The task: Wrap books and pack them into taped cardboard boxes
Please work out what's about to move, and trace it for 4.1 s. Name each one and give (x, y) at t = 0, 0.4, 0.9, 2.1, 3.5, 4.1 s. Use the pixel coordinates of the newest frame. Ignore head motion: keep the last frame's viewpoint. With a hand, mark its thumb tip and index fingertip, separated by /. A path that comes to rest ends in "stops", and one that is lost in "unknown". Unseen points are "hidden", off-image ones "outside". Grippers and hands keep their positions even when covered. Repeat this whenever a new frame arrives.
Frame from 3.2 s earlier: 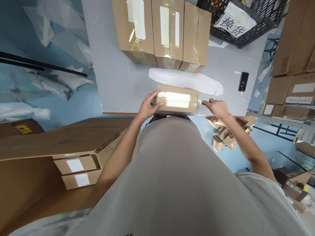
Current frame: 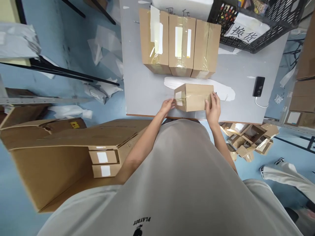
small taped cardboard box: (193, 98) (187, 97) (181, 98) (176, 99) (167, 102) (164, 100)
left hand: (175, 97)/(175, 101) (165, 92)/(164, 92) (164, 91)/(161, 93) (161, 104)/(160, 95) (169, 91)/(171, 80) (168, 92)/(172, 81)
right hand: (207, 101)/(208, 92) (204, 101)/(202, 98) (196, 101)/(197, 104) (206, 102)/(211, 92) (179, 100)/(179, 94) (180, 99)/(180, 95)

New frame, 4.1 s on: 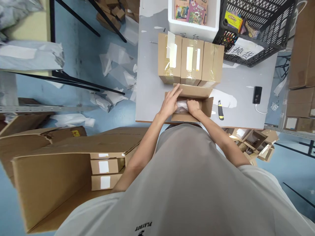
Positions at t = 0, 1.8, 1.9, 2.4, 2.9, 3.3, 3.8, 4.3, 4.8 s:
white foam wrapping sheet: (183, 105) (204, 101) (204, 102) (216, 102) (211, 100) (204, 101) (206, 99) (209, 104) (206, 103)
pink picture book: hidden (212, 101) (216, 102) (213, 100) (211, 101) (201, 101) (210, 102) (212, 104) (204, 104)
left hand: (180, 99)/(184, 90) (177, 88)/(180, 89) (165, 86)/(166, 80) (206, 104)/(203, 104) (205, 106)/(201, 97) (201, 103)/(196, 102) (203, 107)/(196, 94) (191, 100)/(183, 100) (205, 108)/(202, 100)
right hand: (189, 106)/(188, 103) (211, 103)/(212, 103) (215, 103)/(217, 103) (216, 106)/(213, 100) (216, 102)/(211, 103) (211, 100)/(213, 94) (211, 104)/(208, 102) (220, 103)/(212, 100) (209, 100)/(205, 100)

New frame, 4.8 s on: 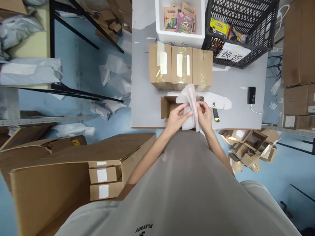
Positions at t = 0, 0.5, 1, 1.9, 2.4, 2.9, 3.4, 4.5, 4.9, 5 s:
white foam wrapping sheet: (190, 108) (182, 105) (186, 107) (183, 106) (177, 107) (179, 110) stops
pink picture book: (192, 108) (197, 106) (192, 106) (191, 108) (206, 105) (195, 107) (201, 99) (212, 109) (220, 106) (226, 107)
left hand: (193, 112)/(190, 104) (173, 104)/(170, 97) (189, 109)/(188, 109) (183, 108)/(185, 106) (176, 104)/(164, 90) (193, 109)/(192, 107) (189, 104)/(189, 99) (196, 114)/(198, 111) (208, 118)/(208, 114) (215, 123)/(217, 118)
right hand: (196, 104)/(194, 103) (206, 102)/(203, 102) (199, 100)/(196, 100) (197, 109)/(198, 105) (213, 106)/(212, 104) (205, 110)/(216, 94) (208, 105)/(204, 103) (214, 112)/(207, 109) (216, 118)/(215, 106) (218, 118)/(214, 109)

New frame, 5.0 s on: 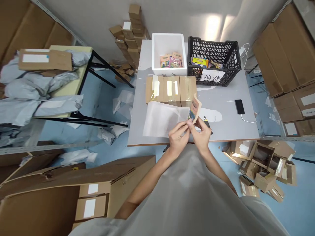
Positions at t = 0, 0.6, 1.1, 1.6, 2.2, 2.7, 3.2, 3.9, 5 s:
pink picture book: (195, 109) (196, 112) (200, 110) (193, 111) (195, 110) (188, 113) (189, 118) (157, 50) (157, 50)
left hand: (191, 126)/(193, 122) (191, 116)/(190, 115) (197, 119)/(196, 112) (188, 116)/(187, 113) (185, 114)/(183, 108) (177, 115)/(173, 116) (171, 113)/(176, 114) (113, 34)/(108, 28) (156, 113)/(167, 114)
right hand: (191, 120)/(191, 115) (206, 113)/(202, 107) (206, 113)/(201, 111) (203, 115)/(203, 109) (203, 114)/(199, 111) (198, 114)/(195, 110) (197, 110)/(190, 115) (180, 50)/(183, 50) (169, 113)/(173, 111)

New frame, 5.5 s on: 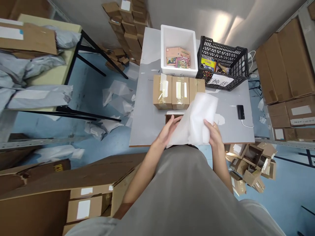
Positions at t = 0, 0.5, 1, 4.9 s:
white foam wrapping sheet: (195, 122) (199, 126) (179, 128) hidden
left hand: (174, 113)/(184, 118) (195, 127)/(188, 107) (173, 131)/(179, 124) (277, 162)/(273, 162)
right hand: (204, 120)/(200, 118) (199, 125)/(198, 123) (184, 125)/(181, 125) (286, 186)/(275, 183)

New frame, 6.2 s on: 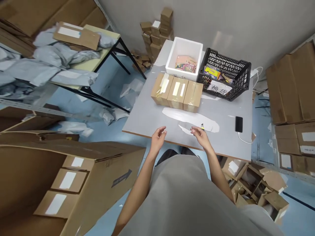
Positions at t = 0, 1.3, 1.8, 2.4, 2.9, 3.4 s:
small taped cardboard box: (162, 88) (141, 88) (156, 119) (164, 124) (165, 125) (168, 125)
left hand: (167, 131)/(166, 128) (151, 99)/(135, 85) (151, 133)/(155, 113) (159, 131)/(154, 118) (158, 136)/(157, 128) (158, 123)/(159, 123)
right hand: (192, 130)/(190, 128) (163, 116)/(168, 116) (172, 124)/(176, 123) (177, 129)/(181, 125) (175, 137)/(182, 129) (181, 130)/(183, 130)

